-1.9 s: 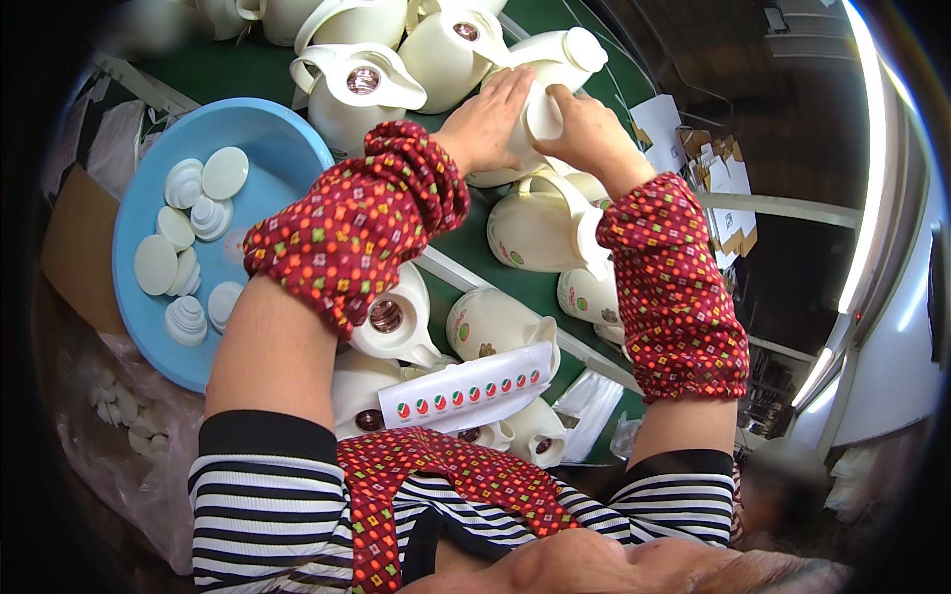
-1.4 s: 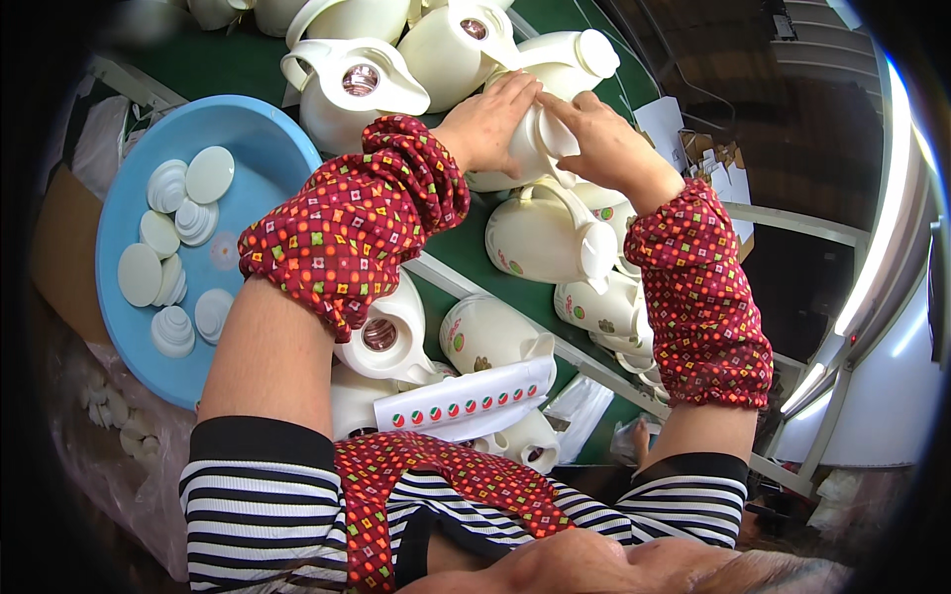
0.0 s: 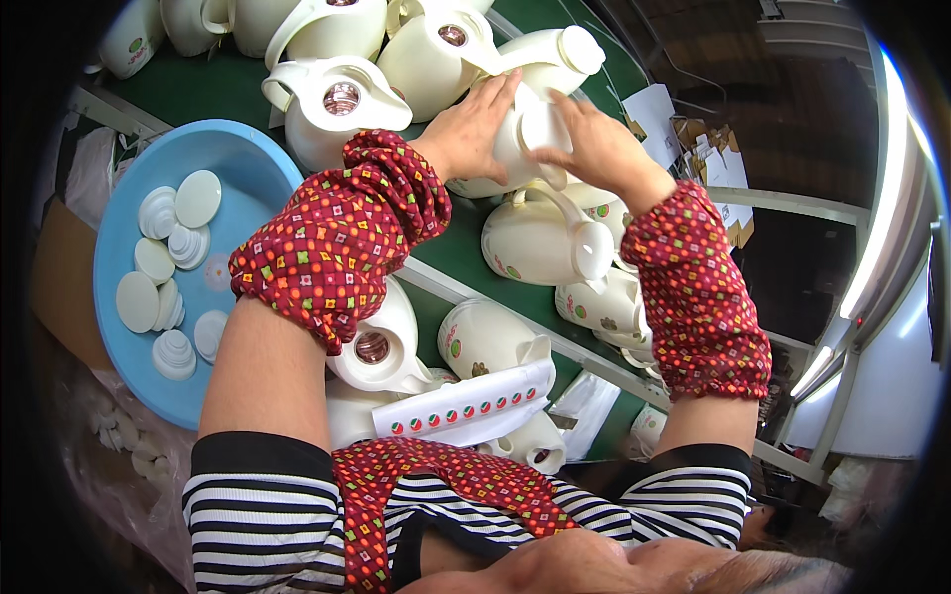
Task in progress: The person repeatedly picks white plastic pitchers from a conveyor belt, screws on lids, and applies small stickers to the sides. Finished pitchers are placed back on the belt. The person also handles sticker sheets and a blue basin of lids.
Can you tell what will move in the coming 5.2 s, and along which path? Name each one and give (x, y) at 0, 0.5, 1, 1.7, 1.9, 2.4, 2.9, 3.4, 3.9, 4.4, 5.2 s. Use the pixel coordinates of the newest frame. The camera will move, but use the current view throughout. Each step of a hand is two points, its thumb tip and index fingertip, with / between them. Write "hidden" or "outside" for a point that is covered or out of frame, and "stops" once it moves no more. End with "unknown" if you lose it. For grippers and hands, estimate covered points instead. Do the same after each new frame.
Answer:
round white pitcher lid: (582, 49) (582, 49) (575, 43) (580, 55) (582, 56) (577, 59) (579, 53) (635, 176) stops
white sticker sheet: (464, 407) (464, 407) (464, 407) (464, 407) (464, 407) (464, 407) (464, 407) (464, 407) (471, 403) (476, 479) (475, 502)
left hand: (500, 174)/(517, 70) (500, 176)/(517, 73) (545, 91)/(538, 54) (543, 99)/(535, 64) (543, 100)/(538, 64) (541, 102)/(539, 66) (541, 102)/(543, 68) (484, 343)/(517, 278) (437, 448)/(462, 390) (468, 489)/(482, 477) (482, 491)/(475, 474)
right hand: (535, 157)/(540, 95) (512, 124)/(564, 127) (562, 53)/(576, 30) (564, 61)/(582, 41) (564, 69)/(581, 39) (566, 74)/(579, 41) (556, 46)/(599, 58) (557, 333)/(570, 280) (528, 424)/(543, 380) (543, 493)/(552, 489) (555, 522)/(580, 530)

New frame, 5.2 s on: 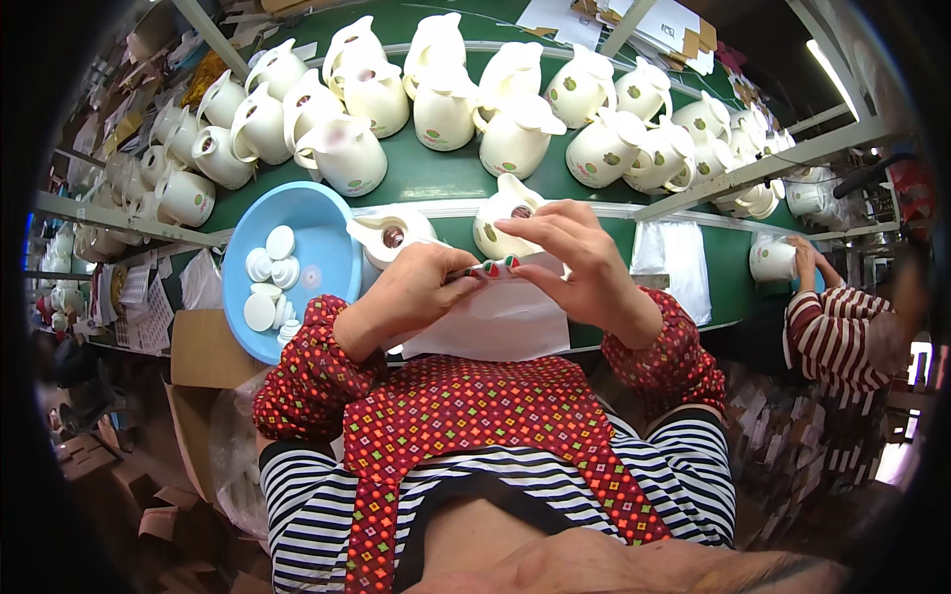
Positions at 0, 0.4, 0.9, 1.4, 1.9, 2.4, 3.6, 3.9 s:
white sticker sheet: (487, 309) (540, 316) (559, 309) (542, 304) (533, 302) (535, 308) (440, 250) (440, 250)
small red-green sticker: hidden hidden hidden hidden hidden (544, 251) (592, 244) (617, 252)
small red-green sticker: hidden hidden hidden hidden hidden hidden (593, 197) (629, 209)
small red-green sticker: hidden hidden hidden hidden hidden hidden (624, 162) (660, 187)
left hand: (474, 285)/(472, 281) (537, 277)/(520, 283) (555, 276)/(549, 274) (541, 252)/(529, 251) (539, 262)/(528, 254) (536, 268)/(531, 262) (484, 217)/(482, 195) (477, 116)/(492, 101)
right hand: (527, 273)/(512, 244) (572, 271)/(579, 224) (595, 265)/(598, 204) (572, 252)/(548, 221) (558, 248)/(555, 186) (560, 256)/(552, 206) (596, 250)/(632, 165) (626, 259)/(667, 188)

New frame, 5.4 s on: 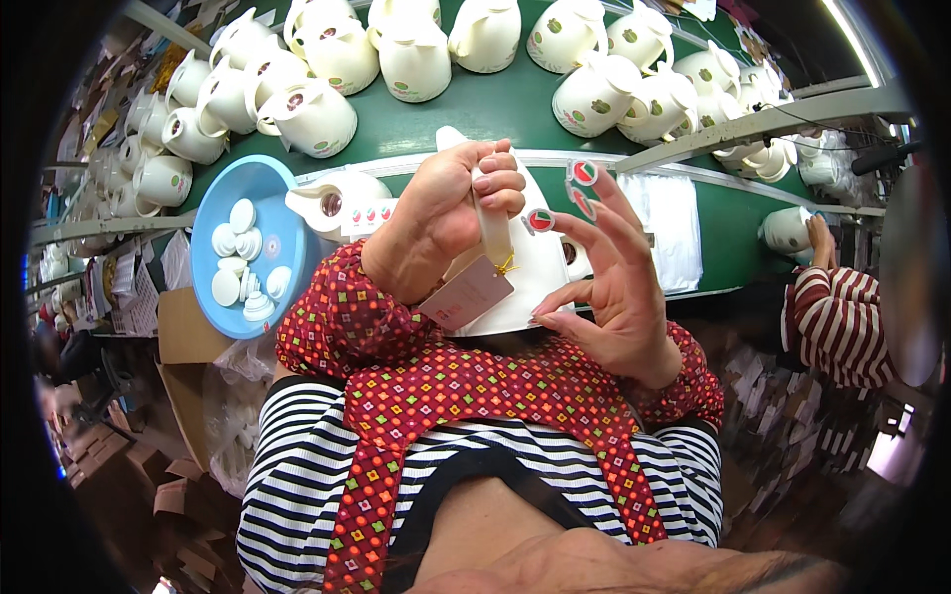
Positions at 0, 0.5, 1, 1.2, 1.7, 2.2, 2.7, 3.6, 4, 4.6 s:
white pitcher with hang tag: (508, 252) (509, 260) (506, 254) (505, 253) (508, 244) (527, 38) (530, 78) stops
white plastic pitcher: (486, 33) (486, 33) (486, 33) (486, 33) (486, 33) (486, 33) (486, 33) outside (460, 190) (464, 257)
small red-green sticker: (535, 319) (515, 320) (513, 304) (511, 305) (515, 307) hidden hidden hidden hidden hidden
small red-green sticker: (541, 220) (518, 223) (519, 223) (526, 216) (587, 200) (629, 190) (618, 218) (614, 226) (506, 268) (473, 322)
small red-green sticker: (582, 172) (557, 179) (559, 188) (558, 193) (576, 155) (655, 179) (657, 188) (673, 172) (547, 165) (493, 224)
left hand: (501, 143)/(511, 144) (495, 148)/(504, 146) (495, 146)/(499, 148) (492, 147)/(503, 147) (497, 140)/(509, 142) (542, 55)/(551, 80) (503, 63)/(484, 58) outside (441, 92)/(485, 83) (466, 157)/(491, 145)
right hand: (541, 315)/(587, 195) (519, 312)/(546, 207) (510, 309)/(529, 240) (504, 316)/(525, 249) (502, 291)/(555, 166) (572, 261)/(657, 183) (606, 238)/(664, 188) (616, 232)/(688, 178) (517, 270)/(578, 160) (484, 323)/(497, 230)

